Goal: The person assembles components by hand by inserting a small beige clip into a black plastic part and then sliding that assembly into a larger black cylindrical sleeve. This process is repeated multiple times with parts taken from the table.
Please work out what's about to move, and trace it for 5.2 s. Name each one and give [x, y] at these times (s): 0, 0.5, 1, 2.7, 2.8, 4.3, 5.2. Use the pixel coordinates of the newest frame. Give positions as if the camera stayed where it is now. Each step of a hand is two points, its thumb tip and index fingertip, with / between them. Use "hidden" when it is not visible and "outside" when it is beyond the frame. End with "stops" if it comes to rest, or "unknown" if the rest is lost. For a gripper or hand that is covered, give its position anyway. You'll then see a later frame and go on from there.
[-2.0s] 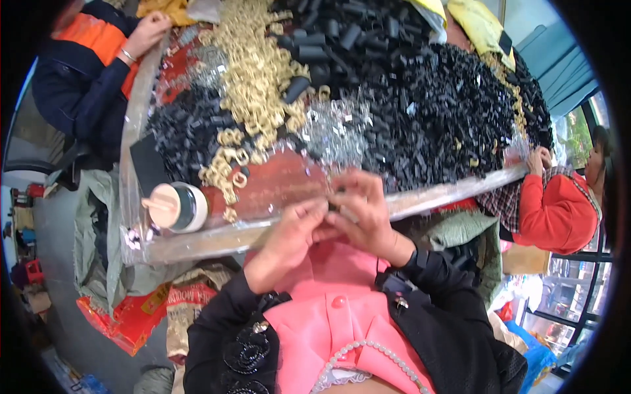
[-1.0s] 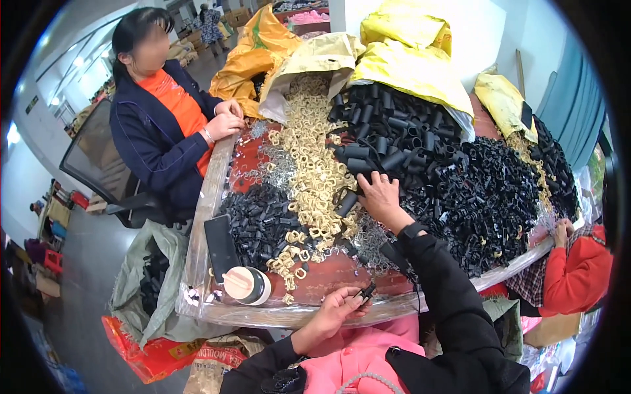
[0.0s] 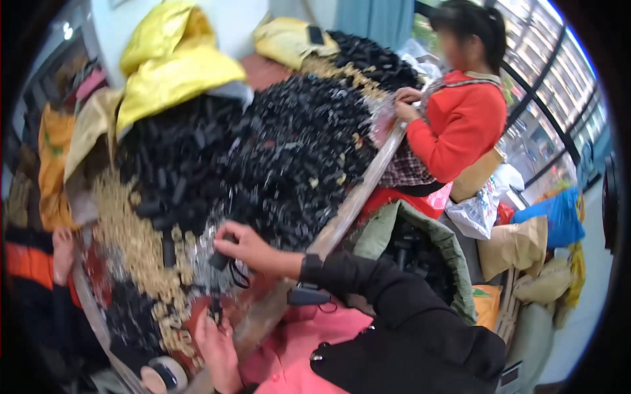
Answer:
black cylindrical sleeve with strap: [223, 253] [232, 305] [238, 308] [244, 314] [244, 314] [241, 316] [232, 317]
black plastic insert with beige clip: [215, 306] [224, 321] [228, 318] [225, 311] [225, 311] [221, 319] [216, 317]
left hand: [210, 319]/[209, 306] [223, 325]/[224, 313] [231, 320]/[231, 307] [234, 317]/[233, 295] [233, 317]/[232, 295] [231, 326]/[220, 312] [229, 323]/[211, 301]
right hand: [218, 246]/[217, 242] [239, 307]/[226, 289] [241, 315]/[238, 298] [241, 301]/[215, 295] [240, 299]/[215, 295] [250, 333]/[228, 309] [239, 328]/[213, 302]

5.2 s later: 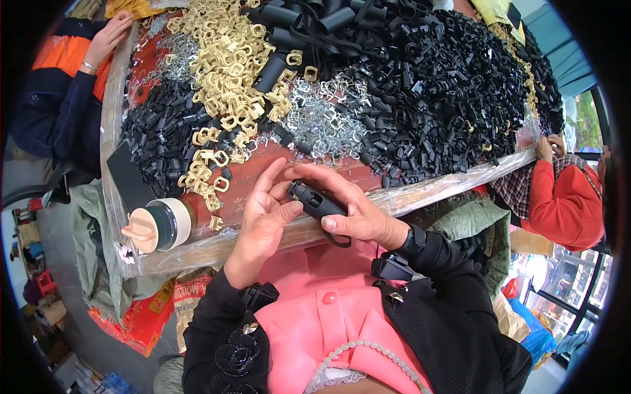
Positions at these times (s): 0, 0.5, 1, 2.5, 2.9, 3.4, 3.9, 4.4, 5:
black cylindrical sleeve with strap: [320, 204] [331, 207] [335, 209] [334, 220] [335, 221] [347, 222] [329, 204] [312, 230] [302, 230]
black plastic insert with beige clip: [297, 190] [308, 193] [310, 197] hidden hidden hidden [328, 190] hidden hidden
left hand: [300, 205]/[285, 161] [308, 206]/[289, 162] [295, 188]/[287, 158] [315, 158]/[333, 157] [316, 158]/[340, 158] [328, 181]/[342, 167] [343, 210]/[335, 185] [326, 241]/[328, 214] [301, 247]/[317, 224]
right hand: [329, 227]/[300, 167] [345, 236]/[305, 170] [357, 210]/[304, 177] [357, 211]/[314, 188] [356, 220]/[319, 190] [357, 233]/[343, 179] [339, 233]/[346, 166] [356, 269]/[339, 250] [363, 247]/[335, 249]

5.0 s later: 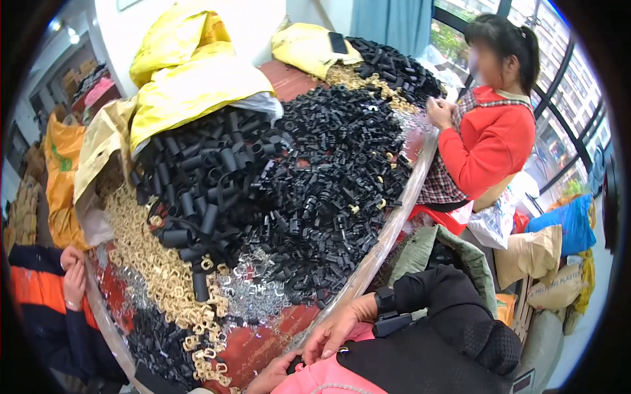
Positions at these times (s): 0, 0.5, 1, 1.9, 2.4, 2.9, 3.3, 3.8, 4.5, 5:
black cylindrical sleeve with strap: [294, 364] hidden hidden [256, 345] [253, 337] [251, 328] [249, 320] [278, 306] stops
black plastic insert with beige clip: hidden hidden hidden [265, 327] [243, 342] [240, 356] [249, 358] [247, 353] [248, 353] [258, 341]
left hand: [300, 375]/[302, 354] [258, 387]/[278, 341] [260, 357]/[261, 325] [271, 343]/[245, 328] [246, 345]/[237, 333] [238, 360]/[233, 348] [246, 362]/[242, 348] [247, 358]/[241, 345] [247, 361]/[239, 343] [259, 349]/[253, 330]
right hand: [324, 360]/[312, 369] [314, 356]/[296, 364] [324, 324]/[306, 340] [295, 311]/[273, 318] [286, 363]/[263, 357] [271, 345]/[252, 347] [253, 304]/[249, 297] [273, 295]/[264, 287] [251, 337]/[254, 337] [263, 341]/[264, 336]

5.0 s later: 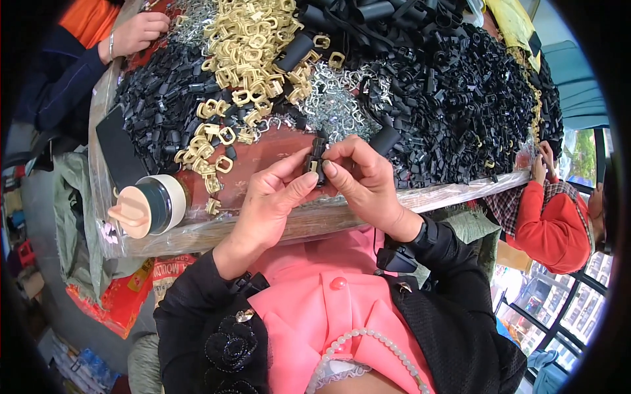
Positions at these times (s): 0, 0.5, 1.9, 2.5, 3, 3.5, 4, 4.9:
black cylindrical sleeve with strap: [384, 141] [372, 152] [345, 198] [343, 195] [334, 190] [348, 206] [365, 214] hidden
black plastic insert with beige clip: [315, 164] [315, 172] [311, 196] [310, 192] [303, 179] [315, 188] hidden hidden
left hand: [314, 176]/[316, 147] [311, 183]/[315, 163] [310, 195]/[308, 182] [317, 193]/[312, 186] [310, 178]/[309, 163] [336, 212]/[331, 172] [359, 226]/[360, 174] [357, 171]/[354, 143]
right hand: [326, 168]/[329, 163] [371, 158]/[373, 140] [356, 183]/[336, 167] [352, 162]/[333, 166] [346, 179]/[324, 163] [363, 243]/[316, 166] [366, 240]/[339, 192] [440, 175]/[443, 156]

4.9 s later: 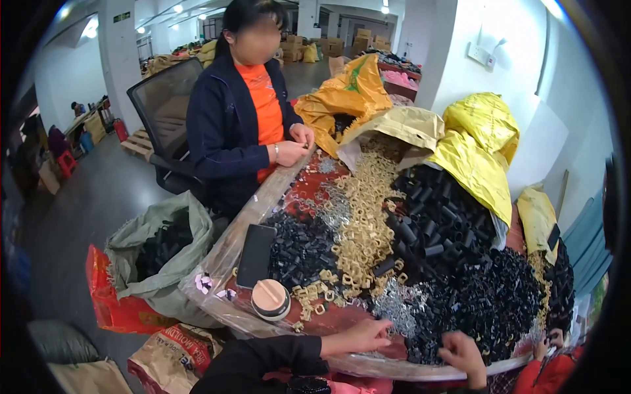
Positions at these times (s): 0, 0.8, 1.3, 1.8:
left hand: [389, 343]/[393, 328] [377, 343]/[380, 326] [400, 323]/[400, 308] [406, 312]/[404, 299]
right hand: [441, 353]/[446, 343] [422, 284]/[429, 268] [418, 287]/[421, 278] [424, 282]/[431, 277]

